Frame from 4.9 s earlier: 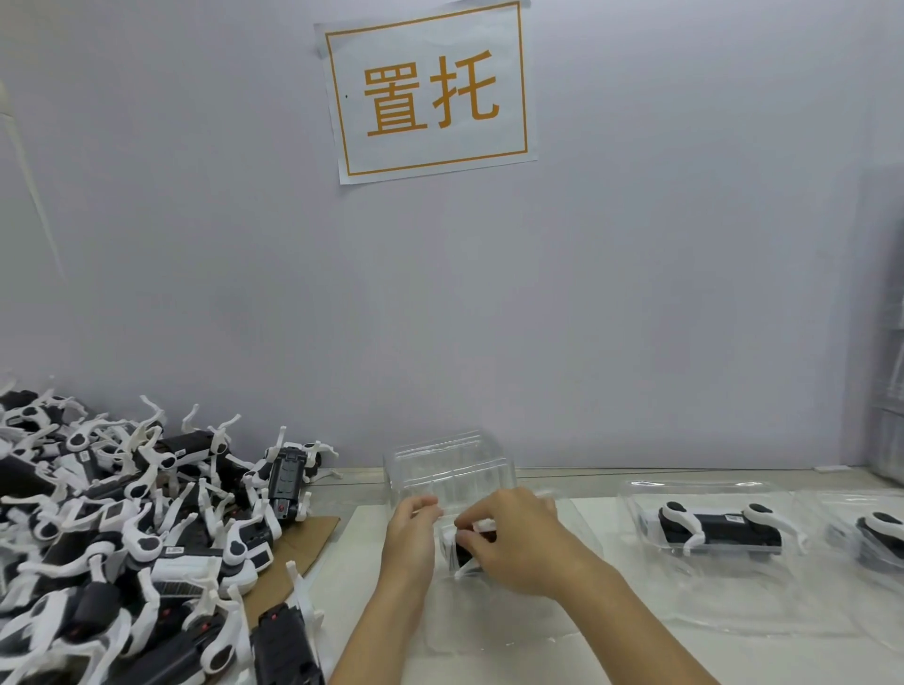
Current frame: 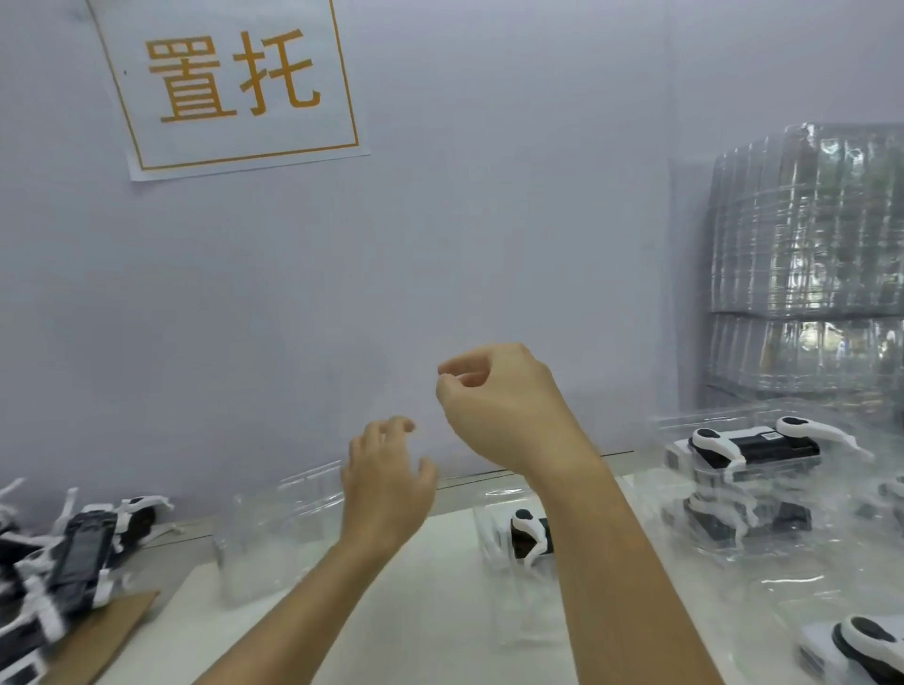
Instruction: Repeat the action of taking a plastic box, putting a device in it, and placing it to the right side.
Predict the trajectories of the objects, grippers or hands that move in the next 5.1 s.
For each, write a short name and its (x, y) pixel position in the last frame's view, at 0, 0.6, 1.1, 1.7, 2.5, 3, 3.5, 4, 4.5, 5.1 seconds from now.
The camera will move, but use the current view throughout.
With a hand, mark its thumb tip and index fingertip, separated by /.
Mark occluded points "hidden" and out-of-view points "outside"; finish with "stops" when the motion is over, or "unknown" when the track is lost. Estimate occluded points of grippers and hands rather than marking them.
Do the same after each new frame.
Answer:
clear plastic tray: (282, 534) (360, 522) (371, 469) (355, 475) (390, 433) (373, 433) (281, 451) (196, 498) (167, 588) (292, 619)
clear plastic tray: (282, 528) (356, 519) (359, 477) (336, 485) (232, 556) (263, 548) (355, 524) stops

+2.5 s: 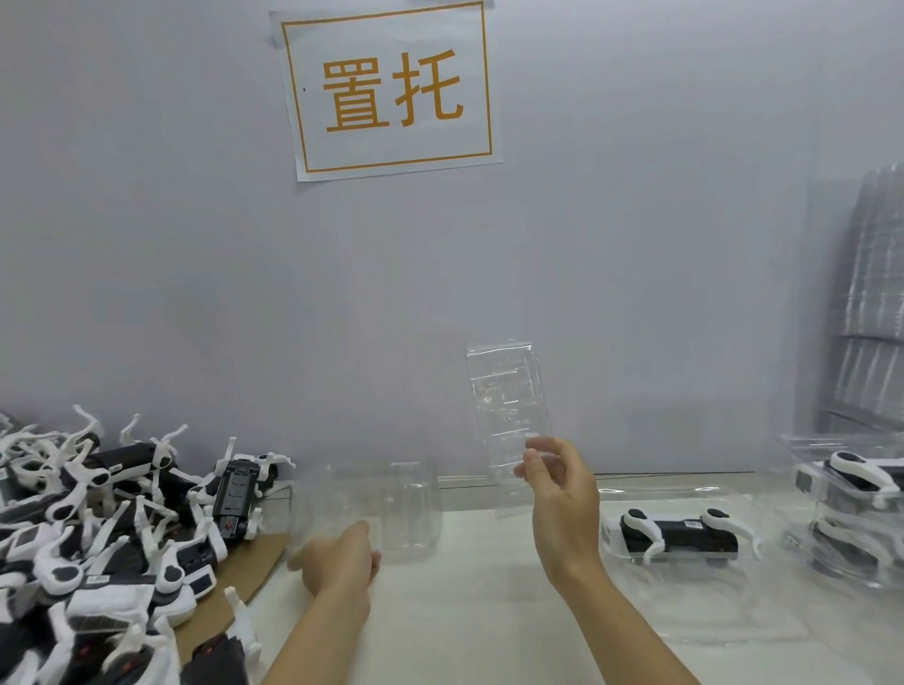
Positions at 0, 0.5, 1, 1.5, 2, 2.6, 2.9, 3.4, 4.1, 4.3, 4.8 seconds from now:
clear plastic tray: (508, 421) (497, 419) (436, 422) (365, 453) (340, 524) (428, 572) (476, 571) (456, 594) stops
clear plastic tray: (367, 511) (401, 507) (499, 493) stops
left hand: (367, 532)/(338, 548) (333, 489)/(323, 501) (403, 505)/(426, 508) (302, 378)/(329, 396) (323, 416)/(317, 435) (402, 504)/(393, 500) (407, 520)/(406, 517) (300, 479)/(288, 496) (232, 526)/(246, 519) (231, 493)/(251, 501) (269, 400)/(275, 408)
right hand: (528, 451)/(522, 445) (519, 456)/(515, 453) (501, 454)/(487, 466) (431, 501)/(428, 524) (410, 537)/(426, 571) (493, 500)/(510, 536) (523, 474)/(518, 501) (481, 518)/(462, 511) stops

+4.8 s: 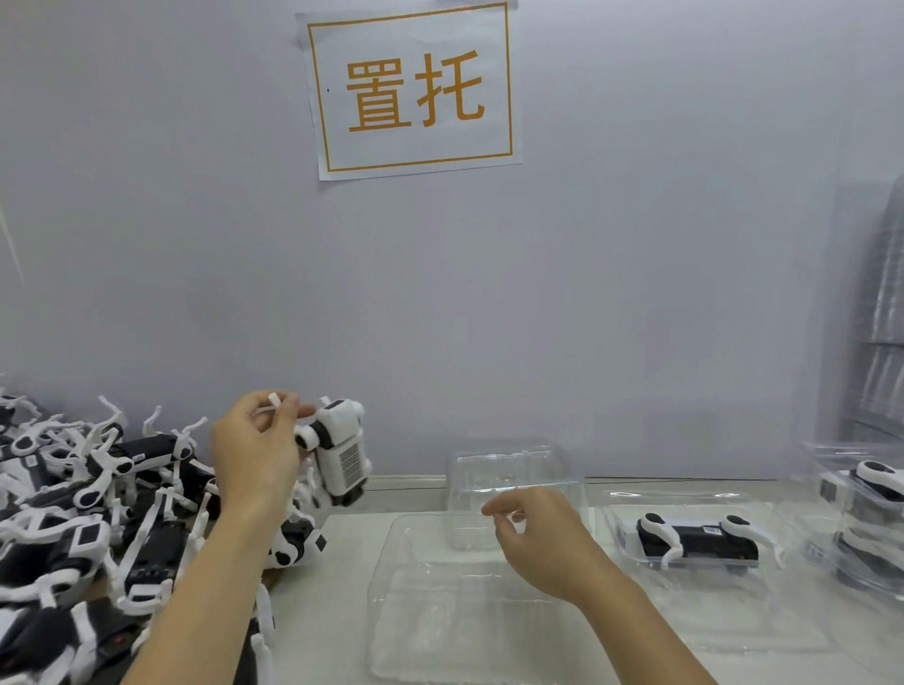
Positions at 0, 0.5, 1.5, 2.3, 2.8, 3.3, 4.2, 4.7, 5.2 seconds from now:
black and white robot dog toy: (336, 449) (476, 430) (493, 449) (475, 482) (474, 532) (474, 535) (471, 556) stops
clear plastic tray: (473, 593) (473, 593) (473, 593) (478, 584) (488, 582) stops
left hand: (290, 395)/(296, 402) (422, 419)/(426, 416) (420, 462)/(430, 448) (404, 522)/(423, 506) (426, 510)/(432, 512) (436, 508)/(440, 515) (423, 547)/(434, 516) (455, 554)/(457, 531) (455, 562)/(447, 539)
right hand: (496, 511)/(477, 507) (458, 473)/(482, 413) (483, 464)/(487, 442) (480, 501)/(471, 484) (483, 540)/(476, 533) (488, 539)/(479, 536) (483, 552)/(466, 519) (483, 551)/(468, 515) (490, 550)/(469, 518)

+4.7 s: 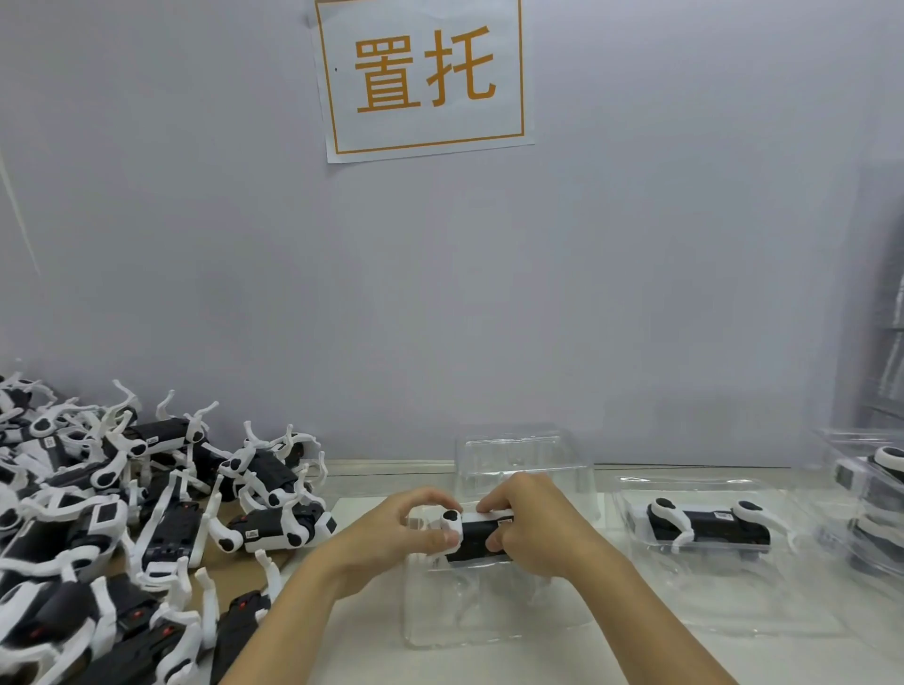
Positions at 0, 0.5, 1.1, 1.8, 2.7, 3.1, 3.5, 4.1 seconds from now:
left hand: (465, 536)/(466, 513) (465, 544)/(457, 522) (481, 516)/(466, 515) (476, 522)/(467, 514) (432, 483)/(445, 485) (422, 490)/(440, 492) (429, 497)/(439, 490) (518, 519)/(517, 485)
right hand: (492, 534)/(477, 499) (499, 533)/(478, 502) (509, 530)/(496, 489) (533, 510)/(548, 524) (430, 509)/(427, 500) (427, 518)/(439, 529) (488, 484)/(515, 513) (516, 466)/(520, 504)

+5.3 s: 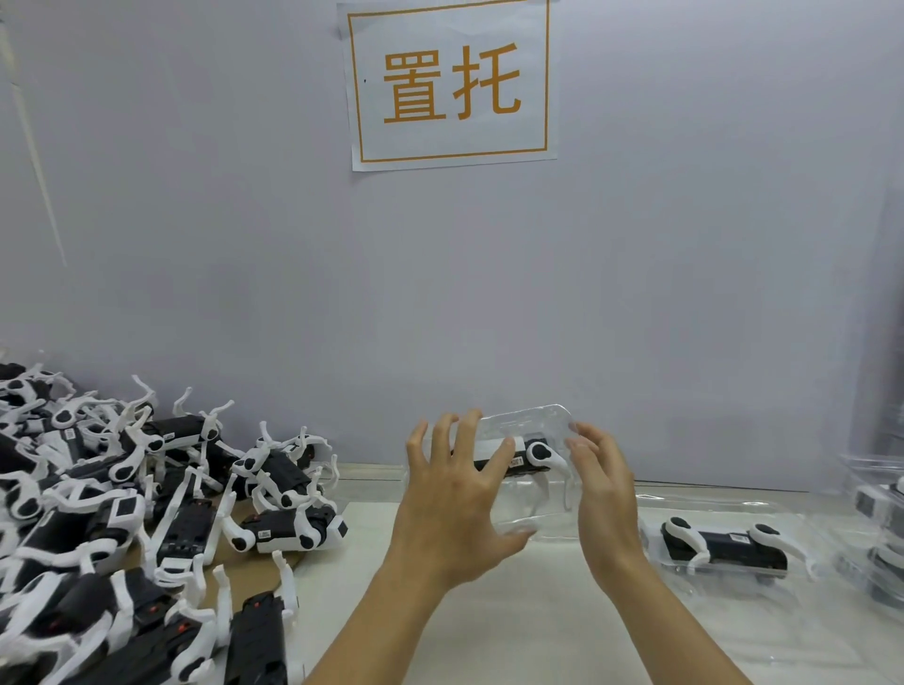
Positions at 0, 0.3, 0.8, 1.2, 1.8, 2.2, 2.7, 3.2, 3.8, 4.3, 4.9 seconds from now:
black and white robot dog toy: (506, 456) (499, 448) (457, 413) (458, 427) (478, 505) (496, 547) (557, 546) (563, 545) (584, 542) (630, 540) (697, 543)
clear plastic tray: (508, 473) (510, 461) (442, 415) (444, 439) (481, 529) (499, 572) (553, 574) (563, 573) (584, 572) (629, 570) (694, 572)
black and white robot dog toy: (725, 549) (725, 549) (725, 549) (725, 549) (725, 549) (725, 549) (725, 549) (725, 549) (725, 549) (814, 546) (875, 547)
clear plastic tray: (732, 576) (732, 576) (732, 576) (732, 576) (732, 576) (732, 576) (732, 576) (732, 576) (732, 576) (819, 574) (871, 574)
left hand: (531, 534)/(503, 452) (526, 520)/(493, 440) (428, 404)/(455, 403) (393, 409)/(458, 422) (504, 542)/(486, 488) (425, 459)/(414, 488) (453, 485)/(463, 509) (421, 490)/(452, 518) (472, 516)/(503, 527) (472, 500)/(489, 521) (464, 511)/(477, 527)
right hand: (567, 437)/(563, 423) (593, 436)/(579, 416) (541, 439)/(534, 422) (493, 468)/(481, 439) (621, 459)/(603, 435) (595, 461)/(576, 438) (517, 459)/(489, 455) (427, 497)/(423, 459) (441, 488)/(445, 457) (476, 477)/(488, 468) (545, 461)/(553, 469)

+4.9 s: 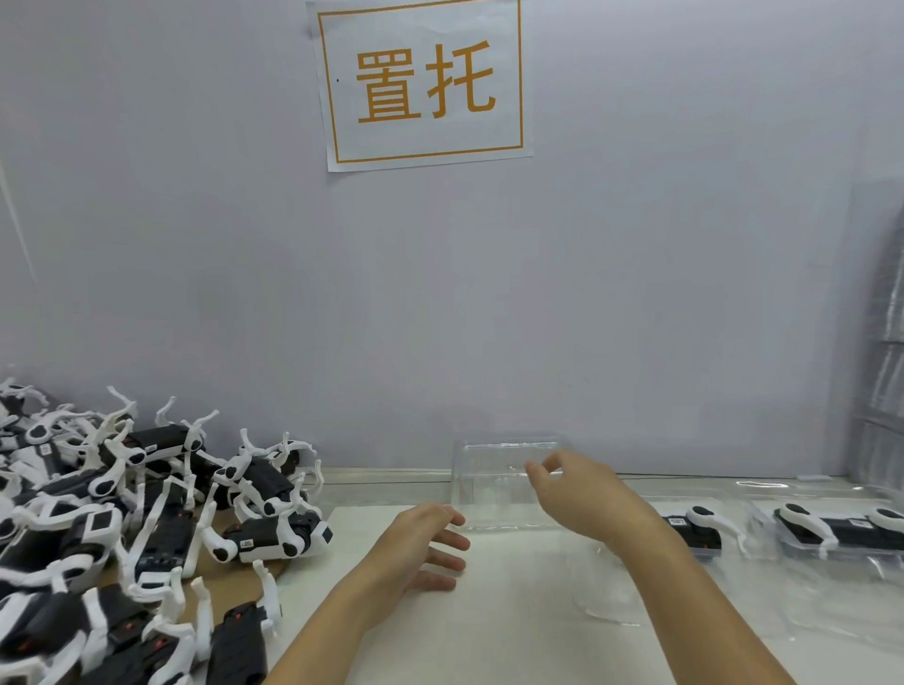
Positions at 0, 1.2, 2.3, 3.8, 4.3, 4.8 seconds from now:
clear plastic tray: (511, 482) (505, 483) (497, 450) (409, 435) (396, 489) (414, 488)
clear plastic tray: hidden (503, 480) (500, 448) (522, 440) (583, 424) (564, 441)
left hand: (449, 511)/(463, 527) (447, 525)/(437, 463) (473, 441)/(444, 410) (360, 441)/(379, 436) (389, 524)/(385, 522) (408, 497)/(420, 488)
right hand: (527, 458)/(536, 465) (494, 525)/(488, 475) (509, 451)/(500, 452) (559, 431)/(542, 427) (634, 425)/(613, 425) (608, 425)/(593, 414)

